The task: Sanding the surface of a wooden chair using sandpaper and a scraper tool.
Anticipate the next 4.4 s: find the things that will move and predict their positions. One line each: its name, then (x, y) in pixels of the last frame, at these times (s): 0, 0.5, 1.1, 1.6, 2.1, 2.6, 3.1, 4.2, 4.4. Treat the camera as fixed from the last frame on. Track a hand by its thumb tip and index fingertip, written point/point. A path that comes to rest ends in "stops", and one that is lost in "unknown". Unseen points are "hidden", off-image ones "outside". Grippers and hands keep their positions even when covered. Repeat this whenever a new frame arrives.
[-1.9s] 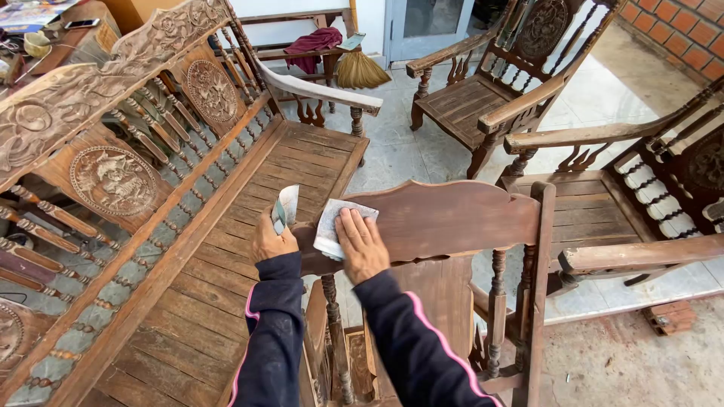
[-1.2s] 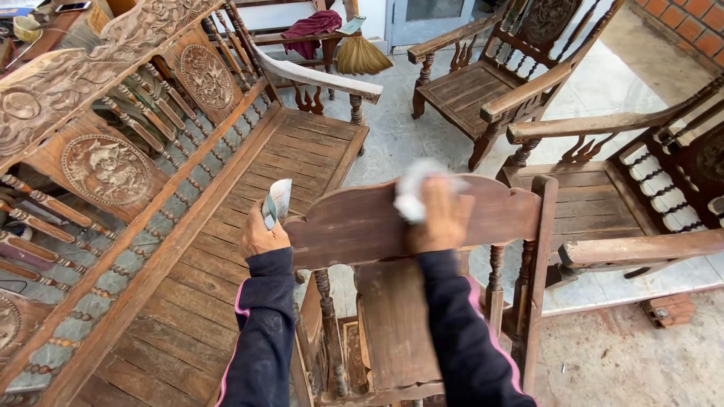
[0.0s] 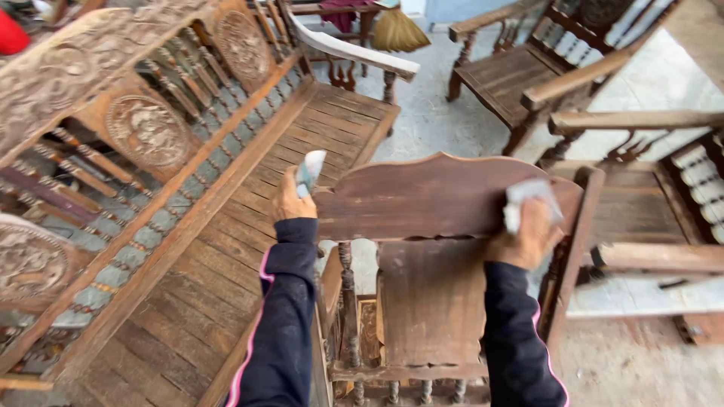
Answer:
folded grey sandpaper: (532, 205) (501, 222) (530, 213) (540, 197) (500, 208) (514, 217) (519, 211) (444, 185) (426, 182)
folded grey and teal sandpaper: (310, 171) (308, 175) (294, 177) (297, 178) (299, 179) (301, 171) (309, 171) (310, 178) (310, 178)
right hand: (503, 229)/(516, 203) (479, 240)/(488, 217) (497, 230)/(514, 206) (511, 212)/(529, 191) (489, 222)/(511, 203) (477, 231)/(502, 215) (475, 222)/(492, 200) (435, 202)/(430, 180) (420, 212)/(424, 177)

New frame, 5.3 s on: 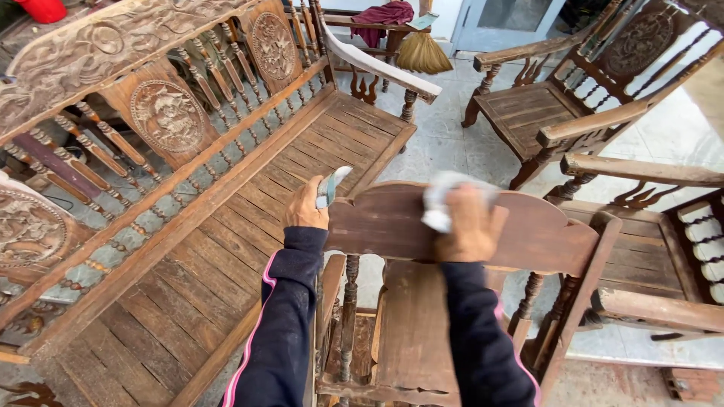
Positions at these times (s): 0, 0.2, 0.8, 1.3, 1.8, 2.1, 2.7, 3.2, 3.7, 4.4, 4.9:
folded grey sandpaper: (456, 200) (567, 225) (532, 195) (543, 230) (525, 237) (410, 253) (409, 264) (511, 238) (457, 242) (388, 248) (417, 259)
right hand: (456, 224)/(452, 196) (533, 232)/(547, 213) (497, 219)/(511, 187) (516, 244)/(535, 222) (501, 252)/(508, 229) (429, 268)/(419, 243) (420, 281)/(407, 256) (498, 258)/(489, 230) (465, 261)/(435, 239) (409, 256)/(378, 251) (432, 271)/(403, 260)

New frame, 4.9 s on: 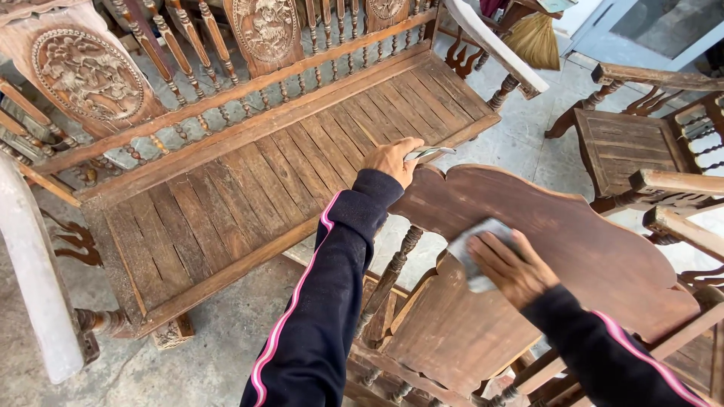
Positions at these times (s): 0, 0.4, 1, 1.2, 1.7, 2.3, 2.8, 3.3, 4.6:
folded grey sandpaper: (483, 252) (482, 239) (492, 232) (435, 197) (523, 213) (507, 201) (584, 240) (625, 291) (495, 360)
right hand: (494, 269)/(468, 248) (494, 254)/(457, 235) (499, 252)/(467, 224) (454, 231)/(429, 201) (520, 233)/(518, 201) (508, 224)/(526, 192) (554, 256)/(589, 232) (579, 288)/(610, 271) (484, 367)/(502, 344)

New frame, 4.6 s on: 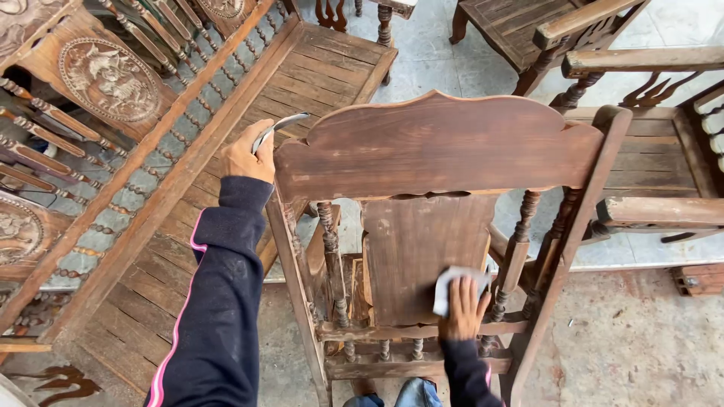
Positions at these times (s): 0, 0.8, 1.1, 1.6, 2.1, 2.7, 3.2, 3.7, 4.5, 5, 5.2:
folded grey sandpaper: (459, 289) (422, 269) (407, 278) (390, 231) (384, 214) (376, 227) (431, 247) (412, 215) (397, 266) (419, 264) (417, 308)
right hand: (454, 301)/(457, 272) (423, 291)/(417, 258) (408, 296)/(402, 267) (395, 255)/(381, 225) (384, 244)/(373, 213) (380, 251)/(366, 224) (440, 259)/(427, 239) (423, 221)/(417, 203) (398, 278)/(383, 257) (418, 277)/(407, 254) (418, 319)/(408, 297)

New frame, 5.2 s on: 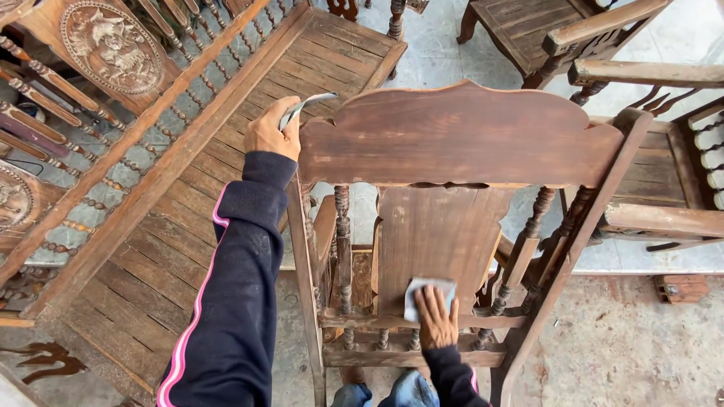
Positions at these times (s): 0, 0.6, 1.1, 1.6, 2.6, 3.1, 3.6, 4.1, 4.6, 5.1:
folded grey sandpaper: (429, 298) (469, 280) (473, 282) (477, 290) (487, 263) (496, 209) (479, 207) (471, 212) (464, 261) (457, 299)
folded grey and teal sandpaper: (303, 105) (416, 87) (415, 86) (415, 86) (424, 176) (443, 207) (424, 201) (415, 212) (410, 253) (407, 301)
left hand: (293, 114)/(293, 98) (401, 92)/(403, 61) (407, 94)/(409, 71) (406, 97)/(409, 72) (414, 195)/(421, 170) (435, 225)/(448, 201) (427, 225)/(434, 189) (410, 241)/(422, 206) (409, 270)/(421, 242) (403, 310)/(417, 292)
right hand: (429, 310)/(420, 286) (466, 288)/(457, 269) (471, 294)/(464, 272) (475, 300)/(469, 277) (479, 283)/(479, 254) (491, 232)/(489, 206) (475, 239)/(465, 212) (463, 235)/(454, 214) (460, 272)/(453, 260) (458, 308)/(445, 293)

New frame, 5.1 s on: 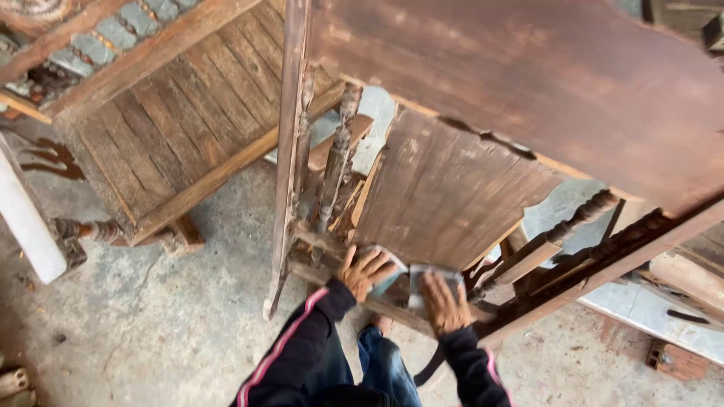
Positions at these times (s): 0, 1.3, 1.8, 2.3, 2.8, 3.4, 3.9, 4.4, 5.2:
folded grey sandpaper: (434, 286) (490, 193) (469, 244) (434, 292) (472, 254) (495, 224) (502, 192) (452, 227) (489, 301)
folded grey and teal sandpaper: (384, 267) (427, 172) (427, 198) (388, 270) (416, 234) (432, 204) (437, 168) (421, 186) (382, 265)
left hand: (376, 273)/(396, 262) (406, 198)/(436, 168) (414, 218)/(442, 192) (381, 278)/(405, 266) (410, 243)/(434, 231) (416, 216)/(449, 202) (414, 195)/(448, 165) (405, 202)/(429, 185) (379, 275)/(384, 254)
right hand: (432, 295)/(424, 275) (480, 220)/(468, 188) (465, 260)/(454, 235) (436, 299)/(425, 276) (467, 263)/(461, 241) (487, 235)/(481, 209) (482, 217)/(483, 182) (441, 246)/(439, 221) (468, 303)/(479, 288)

